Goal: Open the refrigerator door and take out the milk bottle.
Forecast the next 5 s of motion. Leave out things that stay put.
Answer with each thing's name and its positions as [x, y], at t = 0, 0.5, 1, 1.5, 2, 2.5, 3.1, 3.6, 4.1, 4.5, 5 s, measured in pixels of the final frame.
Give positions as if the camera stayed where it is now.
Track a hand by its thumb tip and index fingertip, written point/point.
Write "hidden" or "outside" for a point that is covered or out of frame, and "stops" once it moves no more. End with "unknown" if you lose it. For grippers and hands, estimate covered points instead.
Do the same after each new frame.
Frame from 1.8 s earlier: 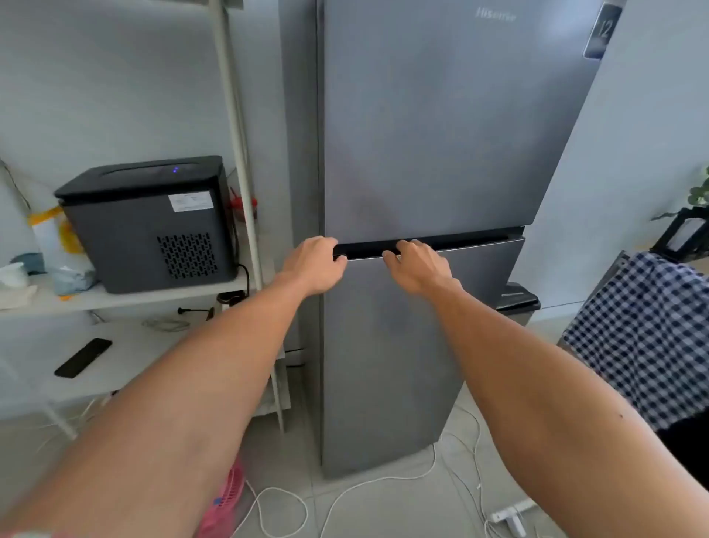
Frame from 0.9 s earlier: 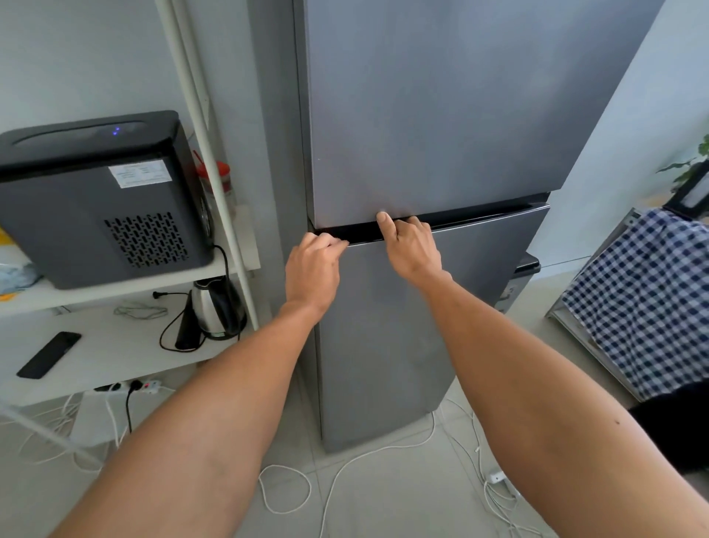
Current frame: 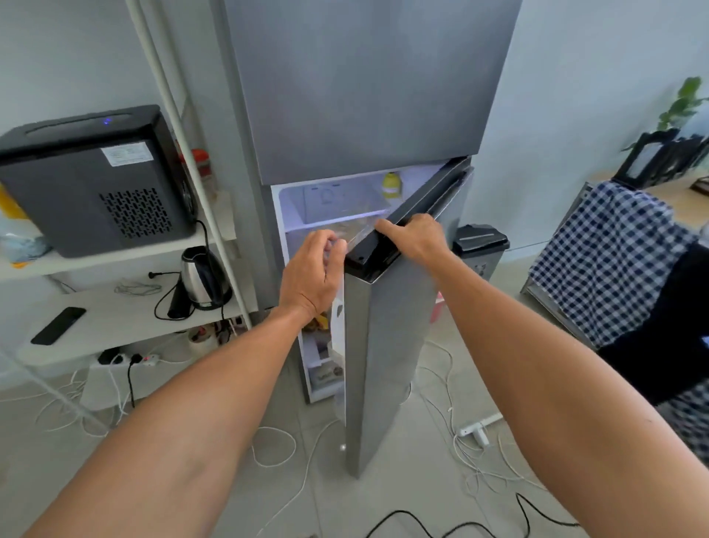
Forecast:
gray lower refrigerator door: [397, 322] [456, 337] [486, 311] [500, 302] [496, 293] [504, 297] [506, 326] [376, 343] [236, 314] [267, 272] [297, 240]
white plastic milk bottle: hidden [504, 349] [504, 349] [504, 349] [515, 352] [500, 348] [459, 342] [331, 318] [231, 283] [207, 251] [226, 242]
blue bottle cap: hidden [526, 314] [526, 314] [526, 314] [535, 314] [481, 317] [478, 289] [327, 262] [208, 225] [183, 193] [206, 188]
left hand: [341, 241]/[339, 244] [414, 292]/[418, 272] [493, 320]/[499, 300] [506, 307]/[505, 305] [508, 335]/[528, 365] [462, 315]/[470, 335] [434, 279]/[438, 311] [333, 260]/[337, 279] [241, 230]/[248, 257] [207, 211]/[204, 236] [214, 209]/[212, 230]
right hand: [378, 221]/[400, 241] [485, 251]/[512, 260] [608, 264]/[608, 277] [642, 275]/[653, 255] [637, 277]/[651, 259] [646, 277]/[656, 257] [620, 281]/[626, 274] [454, 278]/[460, 287] [315, 246]/[330, 228] [306, 242]/[298, 207] [297, 235]/[285, 196]

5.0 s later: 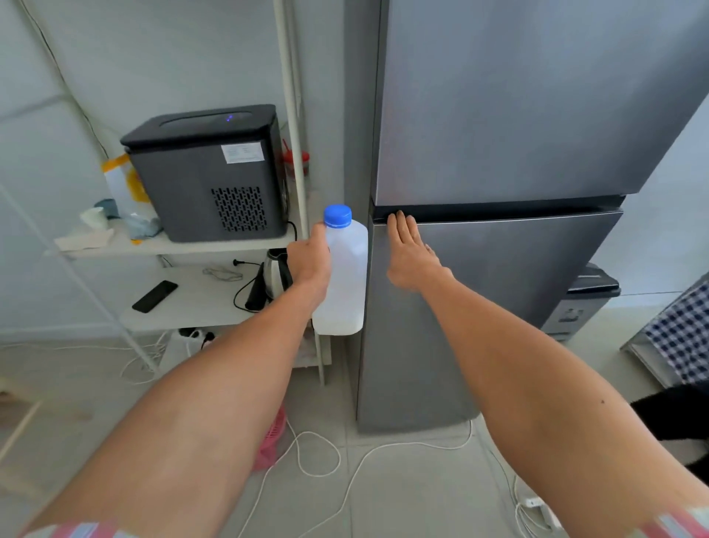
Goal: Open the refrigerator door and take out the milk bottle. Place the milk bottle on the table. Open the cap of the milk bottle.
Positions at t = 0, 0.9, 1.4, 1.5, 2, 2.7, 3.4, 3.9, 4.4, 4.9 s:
gray lower refrigerator door: [465, 316] [497, 355] [497, 355] [497, 355] [497, 355] hidden hidden hidden hidden hidden
white plastic milk bottle: [341, 274] [398, 288] [499, 313] [520, 318] [665, 424] hidden hidden hidden hidden hidden
blue bottle cap: [338, 215] [405, 221] [530, 248] [556, 254] outside hidden hidden hidden hidden hidden
left hand: [326, 227]/[321, 251] [381, 223]/[369, 257] [487, 250]/[472, 286] [518, 254]/[497, 289] outside/[682, 381] unknown
right hand: [403, 263]/[395, 218] [417, 282]/[391, 297] [511, 313]/[484, 322] [537, 323]/[510, 333] outside/[663, 458] unknown

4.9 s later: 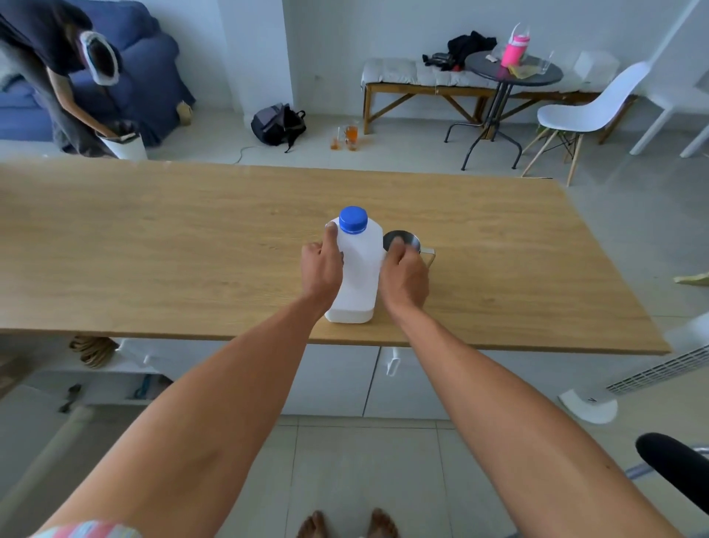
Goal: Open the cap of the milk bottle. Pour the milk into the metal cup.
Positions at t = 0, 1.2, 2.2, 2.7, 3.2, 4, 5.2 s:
white plastic milk bottle: [354, 270] [354, 269] [355, 269] [354, 269] [355, 267] [356, 267] [334, 282]
blue bottle cap: [353, 219] [351, 217] [351, 214] [403, 226] [393, 301] [391, 309] [391, 309]
metal cup with handle: [401, 249] [401, 249] [401, 249] [401, 249] [401, 249] [399, 260] [386, 262]
left hand: [334, 225]/[322, 260] [320, 253]/[330, 261] [321, 257]/[331, 260] [324, 250]/[331, 262] [326, 251]/[332, 266] [325, 249]/[333, 266] [342, 226]/[333, 247]
right hand: [400, 240]/[389, 259] [340, 218]/[365, 215] [335, 218]/[354, 208] [387, 225]/[404, 218] [384, 309]/[394, 285] [436, 245]/[430, 244] [402, 275]/[394, 276]

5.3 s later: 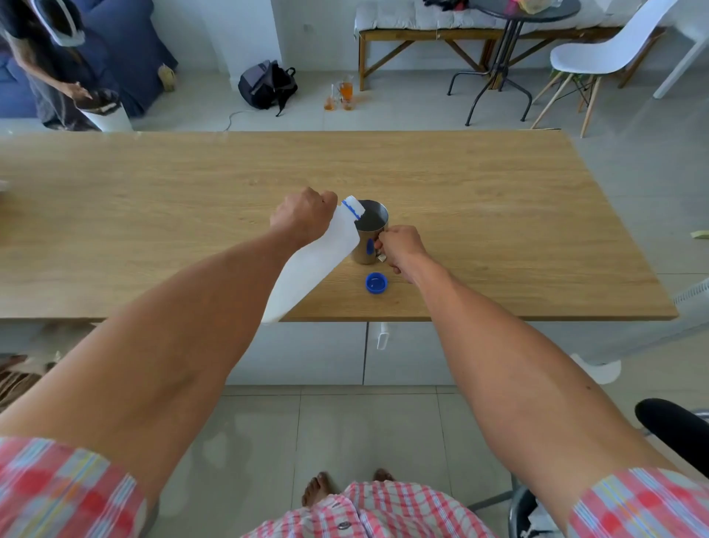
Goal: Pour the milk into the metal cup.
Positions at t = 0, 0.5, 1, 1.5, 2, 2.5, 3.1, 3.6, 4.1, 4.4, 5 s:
white plastic milk bottle: [311, 260] [314, 257] [312, 253] [311, 250] [312, 248] [313, 246] [313, 244] stops
left hand: [321, 196]/[313, 221] [328, 199]/[322, 220] [330, 197]/[324, 213] [331, 197]/[325, 210] [332, 197]/[326, 209] [334, 195]/[329, 208] [336, 196]/[328, 206] stops

